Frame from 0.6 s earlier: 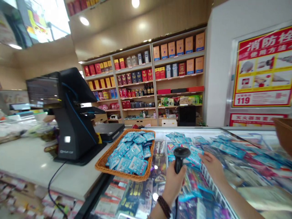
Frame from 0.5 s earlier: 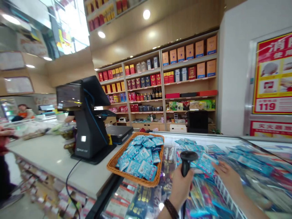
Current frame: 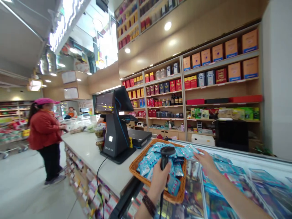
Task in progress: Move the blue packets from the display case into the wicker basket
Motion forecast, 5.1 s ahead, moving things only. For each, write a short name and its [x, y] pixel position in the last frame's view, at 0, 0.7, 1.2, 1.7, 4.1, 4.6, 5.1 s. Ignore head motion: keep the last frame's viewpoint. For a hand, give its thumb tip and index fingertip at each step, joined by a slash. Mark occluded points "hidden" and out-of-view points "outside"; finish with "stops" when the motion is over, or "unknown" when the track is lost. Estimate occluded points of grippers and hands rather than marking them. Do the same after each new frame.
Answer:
black barcode scanner: [166, 156] [177, 165] [202, 180] [199, 181] [222, 194] [202, 177] [156, 156]
blue packet: hidden hidden hidden hidden hidden [228, 181] [172, 154]
left hand: [174, 159]/[167, 166] [183, 169]/[178, 178] [216, 187]/[206, 187] [212, 191]/[202, 190] [238, 211]/[224, 211] [215, 187]/[203, 191] [164, 160]/[157, 168]
right hand: [191, 150]/[195, 149] [229, 169]/[229, 163] [211, 161]/[216, 156] [211, 166]/[212, 164] unknown

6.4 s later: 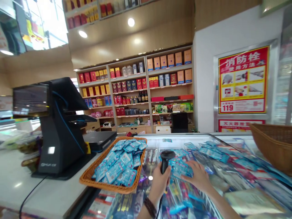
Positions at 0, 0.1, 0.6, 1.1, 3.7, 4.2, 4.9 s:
black barcode scanner: [166, 159] [165, 160] [174, 167] [176, 168] [178, 171] [182, 174] [152, 152]
blue packet: [182, 168] [182, 167] [192, 156] [193, 157] [193, 162] [193, 162] [177, 155]
left hand: [175, 162]/[167, 169] [174, 163]/[166, 171] [183, 172]/[175, 178] [184, 174]/[177, 180] [188, 179]/[180, 183] [191, 184]/[184, 187] [159, 156]/[153, 162]
right hand: [182, 174]/[183, 165] [180, 169]/[184, 163] [195, 157]/[202, 165] [193, 158]/[202, 165] [194, 161]/[199, 163] [195, 160]/[200, 164] [181, 158]/[186, 157]

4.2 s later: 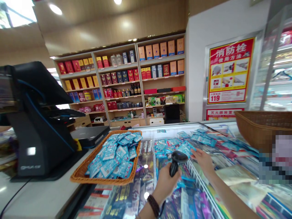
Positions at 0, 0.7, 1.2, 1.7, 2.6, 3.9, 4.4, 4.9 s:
black barcode scanner: [177, 161] [147, 144] [97, 151] [122, 151] [169, 157] [169, 157] [167, 156] [137, 145]
blue packet: [186, 149] [171, 145] [122, 140] hidden hidden hidden hidden hidden
left hand: [185, 169]/[178, 172] [155, 146]/[149, 153] [108, 148]/[100, 161] [130, 153]/[125, 162] [178, 162]/[172, 166] [178, 162]/[171, 167] [176, 161]/[169, 166] [145, 147]/[139, 154]
right hand: [188, 147]/[192, 150] [175, 146]/[179, 145] [126, 139]/[128, 138] [169, 155]/[168, 155] [180, 155]/[183, 151] [182, 154]/[185, 151] [183, 154]/[186, 151] unknown

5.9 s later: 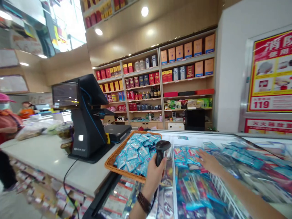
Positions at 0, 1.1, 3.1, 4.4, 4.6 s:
black barcode scanner: [161, 150] [189, 162] [143, 145] [181, 155] [184, 159]
blue packet: [195, 159] [209, 161] [177, 146] hidden hidden
blue packet: hidden hidden hidden [234, 156] [227, 160]
left hand: [168, 154]/[163, 161] [199, 170]/[191, 174] [149, 147]/[144, 156] [190, 159]/[183, 168] [190, 163]/[185, 172]
right hand: [197, 157]/[194, 154] [213, 164]/[216, 164] [180, 153]/[182, 148] [237, 160]/[237, 157] [228, 160]/[230, 162]

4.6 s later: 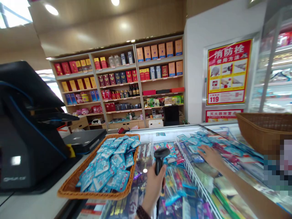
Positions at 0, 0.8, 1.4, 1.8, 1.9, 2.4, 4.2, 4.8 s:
black barcode scanner: [160, 158] [160, 160] [169, 165] [170, 166] [167, 162] [106, 152] [170, 163] [174, 165]
blue packet: [195, 149] [180, 157] [183, 152] [183, 152] [182, 152] [149, 140] hidden hidden
left hand: [165, 162]/[161, 171] [168, 163]/[161, 172] [179, 171]/[170, 177] [180, 173]/[171, 177] [177, 170]/[169, 174] [116, 150]/[108, 162] [182, 165]/[172, 173] [185, 171]/[176, 176]
right hand: [196, 149]/[197, 150] [181, 155]/[186, 155] [187, 152]/[190, 153] [187, 152]/[191, 153] [187, 153]/[191, 154] [151, 141]/[157, 140] [192, 154]/[196, 157] [192, 154]/[196, 157]

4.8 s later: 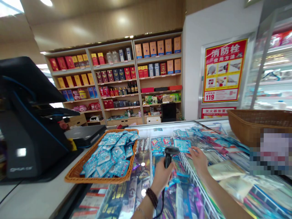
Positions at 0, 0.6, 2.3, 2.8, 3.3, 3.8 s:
black barcode scanner: [170, 155] [170, 155] [87, 154] [99, 151] [157, 141] [165, 151]
blue packet: [183, 145] [183, 146] [117, 140] hidden hidden hidden
left hand: [179, 159]/[171, 164] [179, 159]/[170, 164] [97, 154]/[90, 164] [107, 154]/[101, 162] [163, 143]/[158, 152] [172, 155]/[167, 161]
right hand: [186, 146]/[190, 148] [186, 145]/[189, 148] [120, 141]/[126, 137] [152, 137]/[151, 137] [220, 143]/[221, 139] [214, 138]/[217, 136]

